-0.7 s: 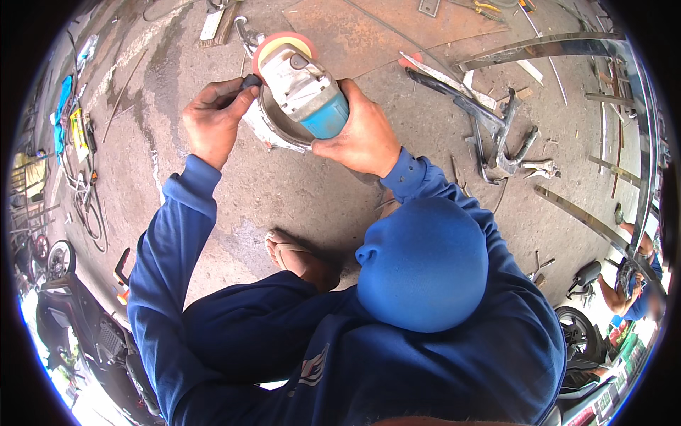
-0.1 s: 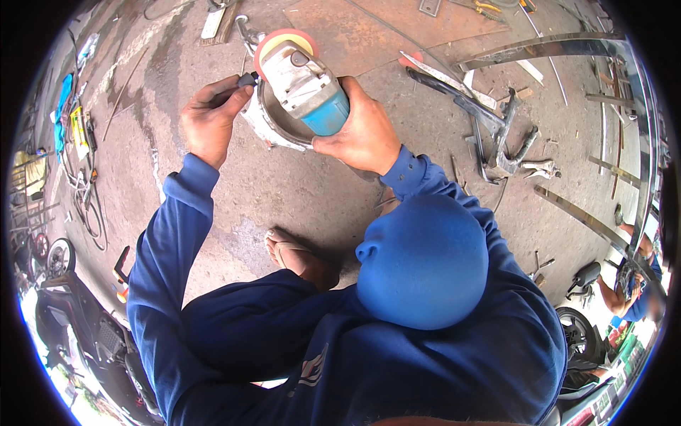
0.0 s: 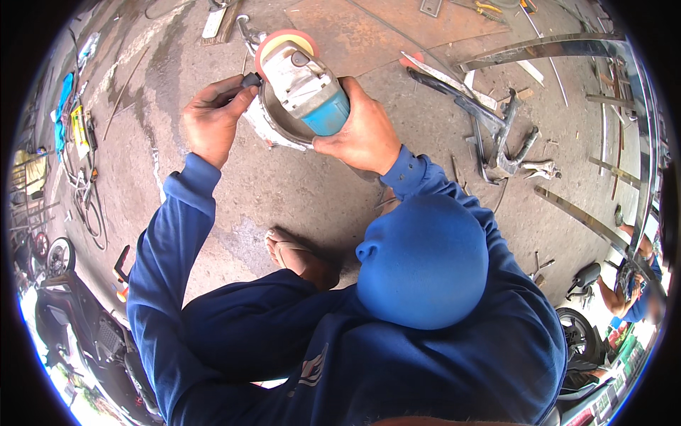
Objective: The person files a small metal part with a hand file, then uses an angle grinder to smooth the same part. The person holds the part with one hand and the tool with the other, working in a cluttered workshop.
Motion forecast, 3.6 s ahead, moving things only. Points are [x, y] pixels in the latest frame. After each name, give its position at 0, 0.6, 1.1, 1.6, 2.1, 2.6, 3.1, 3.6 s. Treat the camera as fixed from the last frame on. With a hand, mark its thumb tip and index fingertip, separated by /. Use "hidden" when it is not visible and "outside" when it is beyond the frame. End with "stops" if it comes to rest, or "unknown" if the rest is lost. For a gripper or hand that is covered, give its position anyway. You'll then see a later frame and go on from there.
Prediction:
small dark metal part: [251, 80] [239, 75] [249, 81] [247, 80] [253, 84] [242, 80] [236, 79] [251, 82]
left hand: [251, 91]/[241, 79] [239, 87]/[229, 73] [251, 92]/[242, 77] [247, 94]/[243, 78] [253, 98]/[250, 79] [241, 95]/[235, 75] [228, 88]/[225, 75] [249, 92]/[243, 78]

